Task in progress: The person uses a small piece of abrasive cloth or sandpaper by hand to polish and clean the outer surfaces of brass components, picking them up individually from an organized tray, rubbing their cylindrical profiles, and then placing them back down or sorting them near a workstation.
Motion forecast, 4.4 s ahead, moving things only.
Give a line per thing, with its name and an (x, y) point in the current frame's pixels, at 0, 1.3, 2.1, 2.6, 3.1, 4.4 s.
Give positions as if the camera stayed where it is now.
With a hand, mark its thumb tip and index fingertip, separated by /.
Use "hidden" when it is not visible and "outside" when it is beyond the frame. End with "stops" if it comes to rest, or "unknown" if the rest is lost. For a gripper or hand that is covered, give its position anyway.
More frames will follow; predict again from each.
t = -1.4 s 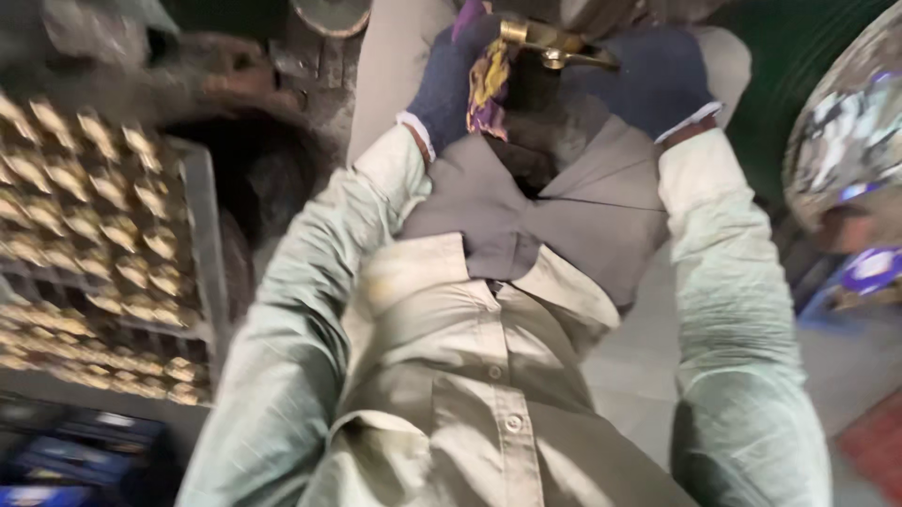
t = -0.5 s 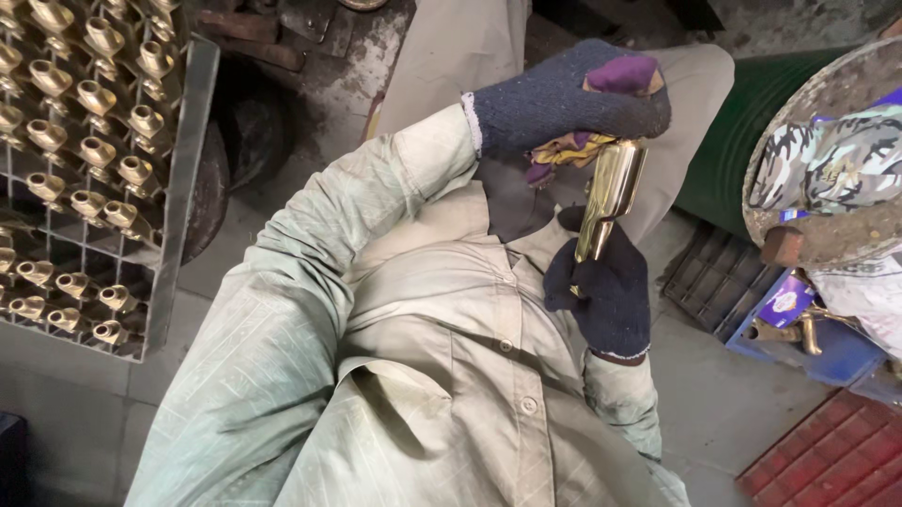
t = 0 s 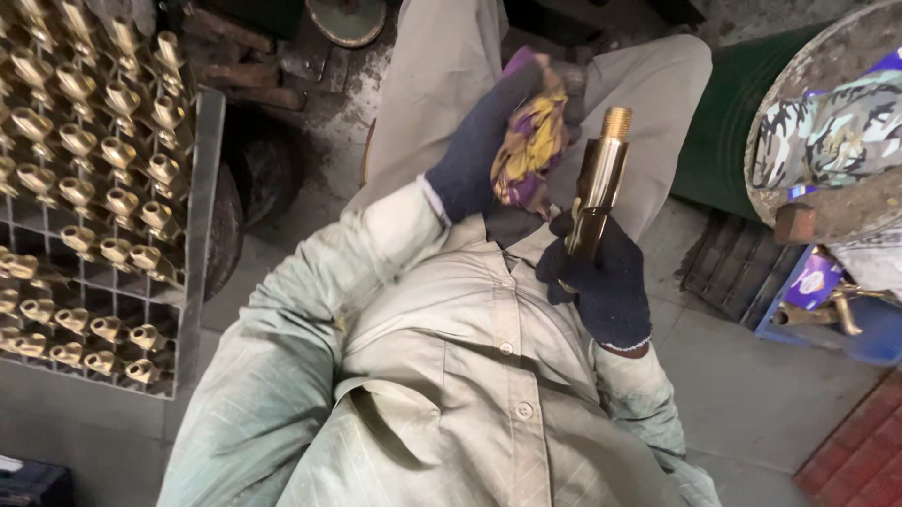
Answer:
brass tap body: (598, 186) (556, 155) (555, 135) (546, 151) (560, 184) (561, 214)
purple and yellow cloth: (530, 144) (542, 119) (507, 146) (482, 83) (474, 178) (510, 215)
left hand: (525, 84)/(559, 81) (529, 95)/(531, 72) (489, 107)/(495, 85) (492, 15)/outside (516, 132)/(527, 125) (558, 169)/(585, 151)
right hand: (561, 258)/(561, 226) (518, 224)/(526, 206) (541, 191)/(568, 160) (539, 201)/(560, 174) (573, 230)/(575, 187) (513, 290)/(534, 213)

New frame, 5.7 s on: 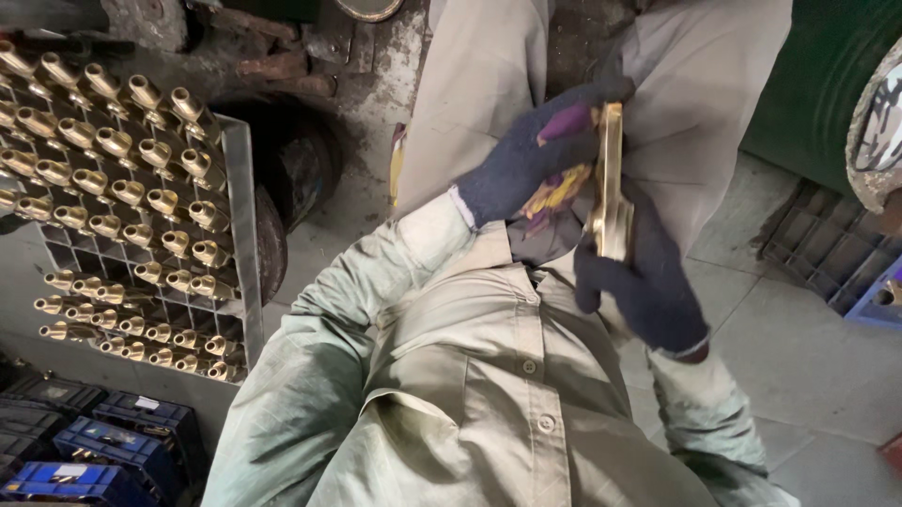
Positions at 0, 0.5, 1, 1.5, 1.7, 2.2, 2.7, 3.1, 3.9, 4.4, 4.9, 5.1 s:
brass tap body: (612, 190) (641, 49) (652, 35) (658, 44) (657, 40) (621, 147) (614, 258) (608, 258) (612, 179) (632, 48) (625, 13) (622, 48)
purple and yellow cloth: (557, 190) (597, 75) (609, 64) (615, 76) (614, 72) (569, 158) (561, 265) (556, 260) (566, 191) (586, 75) (592, 45) (576, 78)
left hand: (589, 149)/(613, 96) (608, 13)/(629, 9) outside (629, 26)/(658, 3) (630, 20)/(663, 7) (593, 96)/(614, 69) (613, 230)/(645, 161) (603, 221)/(633, 160) (599, 139)/(630, 105) (617, 8)/(638, 4) outside outside/(632, 24)
right hand: (586, 262)/(600, 173) (637, 104)/(630, 97) (627, 102)/(632, 84) (649, 118)/(638, 98) (646, 114)/(634, 89) (593, 225)/(590, 173) (560, 322)/(614, 229) (550, 332)/(609, 233) (569, 254)/(579, 197) (598, 114)/(602, 94) (594, 101)/(602, 56) (588, 154)/(592, 110)

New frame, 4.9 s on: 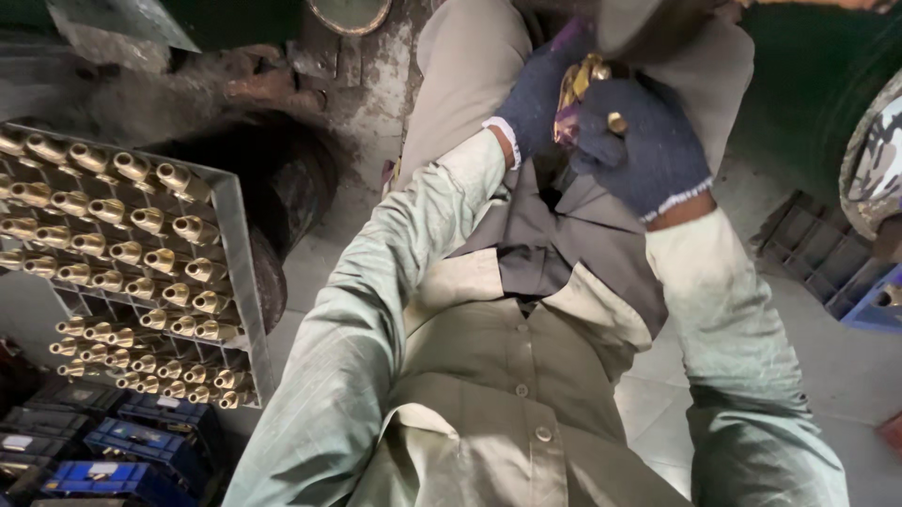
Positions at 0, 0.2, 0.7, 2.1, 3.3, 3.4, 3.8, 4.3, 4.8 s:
brass tap body: (606, 70) (603, 114) (579, 313) (582, 321) (587, 324) (590, 321) (604, 212) (615, 91) (611, 85)
purple and yellow cloth: (575, 96) (558, 135) (527, 327) (524, 339) (550, 325) (554, 319) (568, 191) (585, 99) (577, 100)
left hand: (591, 14)/(623, 53) (578, 62)/(614, 83) (554, 291)/(586, 238) (562, 312)/(585, 259) (584, 289)/(613, 250) (587, 281)/(617, 244) (599, 132)/(617, 131) (597, 39)/(628, 32) (603, 25)/(631, 57)
right hand: (577, 157)/(583, 118) (571, 216)/(573, 178) (549, 379)/(568, 300) (553, 372)/(590, 292) (556, 388)/(590, 287) (552, 381)/(594, 287) (565, 284)/(565, 263) (575, 173)/(570, 143) (575, 189)/(587, 169)

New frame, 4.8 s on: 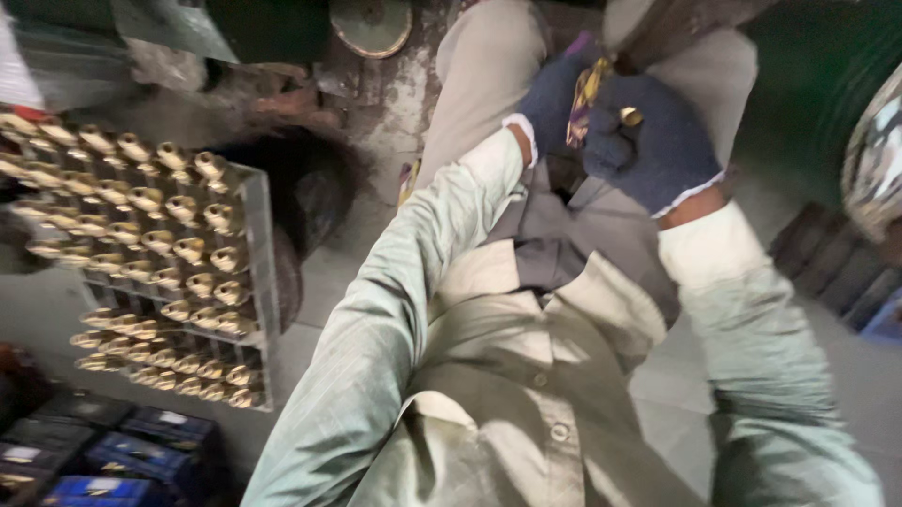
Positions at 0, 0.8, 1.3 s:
brass tap body: (617, 79) (588, 298) (589, 293)
purple and yellow cloth: (586, 99) (545, 296) (541, 308)
left hand: (609, 28)/(636, 57) (563, 244)/(584, 219) (554, 260)/(583, 229)
right hand: (585, 175)/(596, 155) (557, 378)/(578, 286) (578, 333)/(613, 284)

